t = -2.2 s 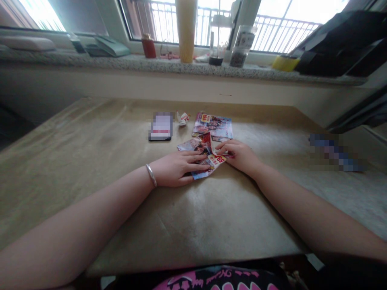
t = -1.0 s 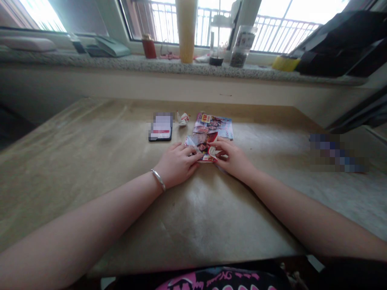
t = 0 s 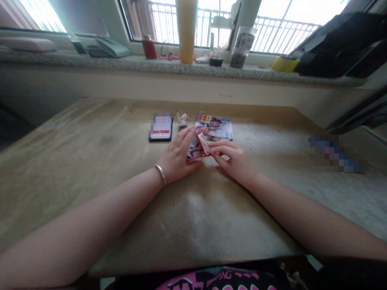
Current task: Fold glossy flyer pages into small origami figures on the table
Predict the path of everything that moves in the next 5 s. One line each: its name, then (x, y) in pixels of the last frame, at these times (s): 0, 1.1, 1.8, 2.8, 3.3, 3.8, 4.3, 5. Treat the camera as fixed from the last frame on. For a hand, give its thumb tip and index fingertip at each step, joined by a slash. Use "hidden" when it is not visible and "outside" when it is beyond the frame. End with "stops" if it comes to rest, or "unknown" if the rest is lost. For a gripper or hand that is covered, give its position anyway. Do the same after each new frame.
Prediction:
left hand: (201, 162)/(197, 129) (201, 157)/(209, 138) (205, 159)/(205, 145) (203, 157)/(207, 153) (203, 156)/(202, 158) (202, 157)/(202, 160) (204, 159)/(201, 159) (202, 158)/(199, 158)

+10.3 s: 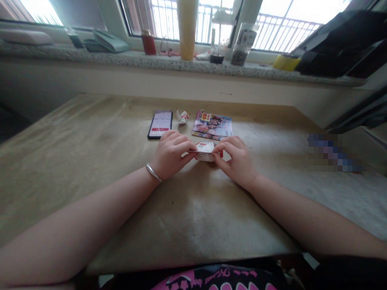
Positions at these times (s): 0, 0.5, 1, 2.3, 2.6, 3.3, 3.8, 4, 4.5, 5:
left hand: (200, 153)/(195, 152) (190, 144)/(195, 145) (190, 150)/(196, 151) (194, 153)/(199, 150) (191, 149)/(197, 149) (189, 147)/(182, 147) (189, 156)/(193, 152) (197, 166)/(206, 158) (199, 166)/(207, 161) (202, 171)/(208, 169)
right hand: (215, 152)/(215, 155) (214, 152)/(215, 155) (212, 156)/(211, 156) (211, 154)/(210, 152) (210, 157)/(209, 158) (214, 162)/(213, 165) (219, 161)/(217, 163) (220, 160)/(217, 162) (210, 160)/(208, 161) (213, 157)/(211, 158)

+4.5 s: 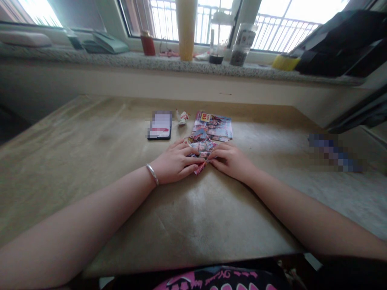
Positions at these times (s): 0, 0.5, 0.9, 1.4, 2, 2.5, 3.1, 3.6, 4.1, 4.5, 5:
left hand: (199, 167)/(207, 162) (202, 172)/(208, 170) (201, 173)/(206, 166) (201, 175)/(210, 167) (202, 175)/(210, 163) (201, 174)/(210, 162) (201, 174)/(210, 162) (205, 171)/(211, 164) (203, 169)/(206, 163) (203, 172)/(208, 139) (203, 170)/(206, 136)
right hand: (210, 160)/(208, 161) (213, 157)/(210, 159) (212, 155)/(211, 154) (215, 148)/(215, 145) (216, 148)/(216, 148) (216, 146)/(219, 145) (214, 149)/(216, 150) (213, 149)/(218, 150) (212, 152)/(215, 151) (209, 156)/(211, 158) (209, 155)/(208, 153)

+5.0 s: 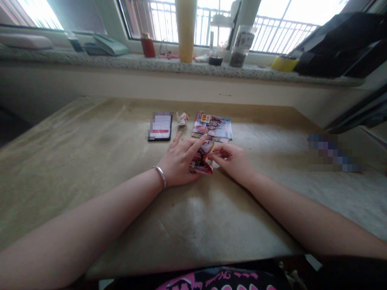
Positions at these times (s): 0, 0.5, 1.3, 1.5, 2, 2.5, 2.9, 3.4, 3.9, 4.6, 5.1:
partly folded glossy flyer sheet: (204, 155) (199, 150) (199, 152) (199, 152) (200, 151) (203, 151) (203, 144) (207, 143) (209, 142) (210, 145) (209, 148)
left hand: (203, 171)/(206, 137) (198, 160)/(200, 132) (202, 161)/(205, 139) (200, 161)/(204, 140) (199, 159)/(204, 147) (204, 155)/(204, 155) (201, 155)/(204, 156) (203, 156)/(202, 153) (202, 155)/(202, 155) (203, 158)/(200, 161) (200, 157)/(197, 161)

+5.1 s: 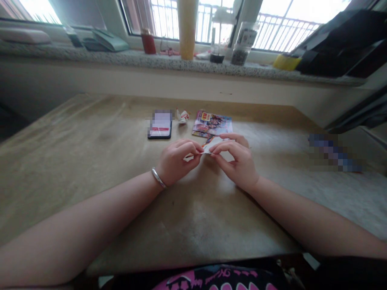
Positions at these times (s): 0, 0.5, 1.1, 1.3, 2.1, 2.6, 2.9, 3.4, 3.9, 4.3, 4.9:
partly folded glossy flyer sheet: (210, 146) (209, 147) (207, 150) (207, 149) (207, 148) (208, 147) (207, 146) (205, 141) (202, 144) (205, 144) (202, 150)
left hand: (201, 155)/(198, 158) (205, 156)/(202, 159) (204, 159)/(201, 162) (204, 158)/(202, 161) (204, 158)/(200, 162) (203, 157)/(199, 160) (201, 155)/(199, 154) (192, 146)/(198, 148) (194, 149)/(195, 152) (199, 158)/(205, 156) (190, 153)/(193, 152)
right hand: (214, 154)/(215, 157) (212, 158)/(210, 160) (209, 160)/(207, 161) (210, 159)/(208, 161) (214, 156)/(213, 159) (216, 154)/(215, 157) (217, 152)/(216, 155) (214, 151)/(214, 153) (213, 154)/(211, 153) (216, 151)/(213, 144) (214, 159)/(213, 161)

